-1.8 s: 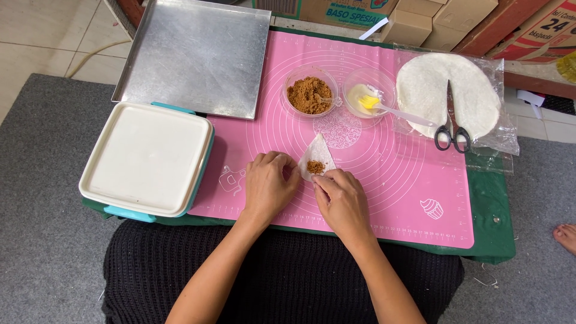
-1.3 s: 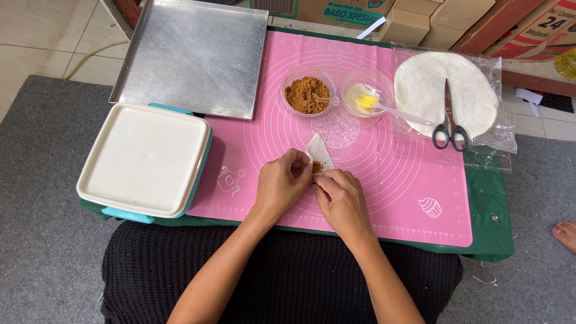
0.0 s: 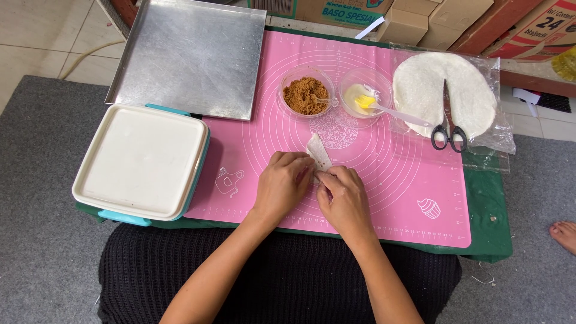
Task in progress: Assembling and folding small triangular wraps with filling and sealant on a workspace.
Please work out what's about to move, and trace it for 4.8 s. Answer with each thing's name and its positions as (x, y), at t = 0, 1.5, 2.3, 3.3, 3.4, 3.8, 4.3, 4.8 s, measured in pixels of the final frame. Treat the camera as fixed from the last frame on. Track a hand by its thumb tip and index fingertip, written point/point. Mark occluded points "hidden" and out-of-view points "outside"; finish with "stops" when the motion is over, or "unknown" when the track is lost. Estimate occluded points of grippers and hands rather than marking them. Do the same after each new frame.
left hand: (308, 171)/(311, 164) (311, 173)/(316, 165) (308, 174)/(315, 164) (308, 175)/(317, 165) (309, 176)/(317, 166) (309, 178)/(317, 166) (304, 176)/(315, 169) (306, 182)/(312, 177)
right hand: (323, 185)/(317, 177) (331, 176)/(334, 176) (317, 176)/(323, 171) (325, 176)/(326, 173) (326, 175)/(326, 171) (325, 166)/(324, 161) (323, 172)/(319, 169) (324, 175)/(319, 170)

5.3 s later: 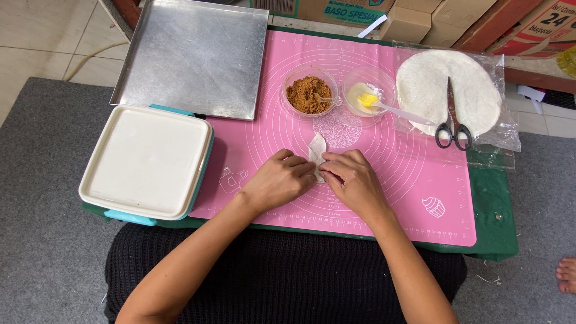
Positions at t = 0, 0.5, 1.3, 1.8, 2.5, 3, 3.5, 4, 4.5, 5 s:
left hand: (312, 180)/(312, 178) (313, 174)/(311, 171) (311, 172)/(311, 167) (312, 175)/(312, 170) (311, 174)/(310, 169) (311, 171)/(306, 171) (310, 167)/(308, 165) (312, 170)/(313, 165) stops

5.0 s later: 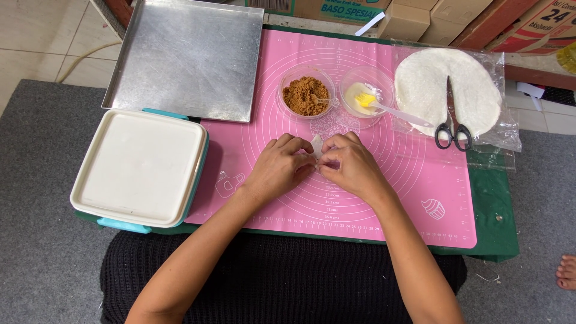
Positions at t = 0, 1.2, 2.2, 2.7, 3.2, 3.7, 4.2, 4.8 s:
right hand: (321, 169)/(323, 168) (323, 165)/(322, 163) (323, 159)/(323, 157) (321, 163)/(322, 160) (322, 162)/(324, 158) (320, 160)/(323, 157) (322, 159)/(322, 154) (322, 155)/(324, 153)

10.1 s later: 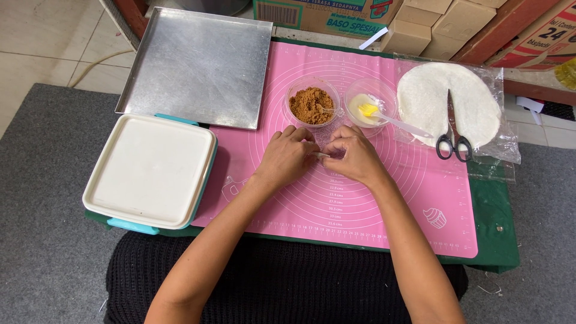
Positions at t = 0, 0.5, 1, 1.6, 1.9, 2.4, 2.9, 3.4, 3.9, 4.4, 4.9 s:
white pastry wrapper with brown filling: (321, 155) (316, 153) (261, 114) (242, 116) (241, 118) (242, 115) (237, 118) stops
white square container lid: (149, 170) (149, 170) (149, 170) (149, 170) (149, 170) (149, 170) (149, 170) (149, 170) (149, 167) (148, 159) (138, 141)
left hand: (312, 159)/(316, 151) (307, 158)/(307, 152) (246, 115)/(252, 113) (226, 117)/(233, 113) (227, 116)/(235, 114) (221, 114)/(232, 110) (220, 106)/(229, 103) (221, 108)/(226, 105) (211, 177)/(182, 166) (189, 164)/(170, 173) (161, 158)/(144, 163)
right hand: (324, 162)/(326, 155) (319, 161)/(318, 154) (258, 120)/(262, 117) (237, 120)/(238, 116) (237, 121)/(240, 117) (245, 121)/(244, 115) (248, 116)/(241, 113) (245, 122)/(240, 116) (224, 153)/(221, 154) (214, 162)/(212, 160) (161, 175)/(165, 161)

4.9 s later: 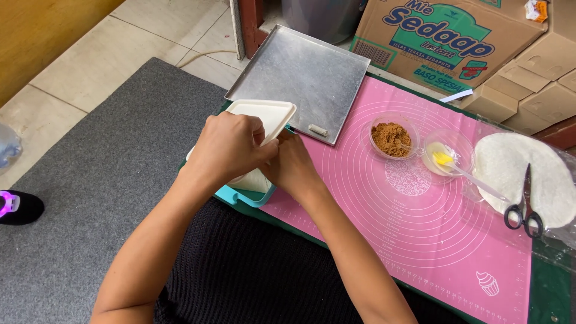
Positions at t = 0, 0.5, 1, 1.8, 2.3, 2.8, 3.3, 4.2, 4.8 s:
white square container lid: (250, 124) (249, 122) (246, 129) (245, 146) (244, 151) stops
plain white triangular pastry wrapper: hidden hidden (305, 148) (373, 186) (384, 203) (391, 181) (387, 189) (390, 194) (392, 194)
left hand: (275, 142)/(258, 142) (276, 141)/(258, 142) (277, 146)/(261, 150) (297, 175)/(282, 158) (369, 189)/(373, 183) (371, 186)/(379, 187) (378, 210)/(381, 210) (366, 206)/(371, 200) (369, 204)/(374, 199)
right hand: (255, 157)/(260, 147) (252, 158)/(259, 144) (315, 147)/(309, 146) (384, 183)/(382, 182) (395, 190)/(388, 193) (404, 183)/(396, 172) (406, 184)/(398, 178) (405, 185)/(401, 167) (404, 185)/(406, 181)

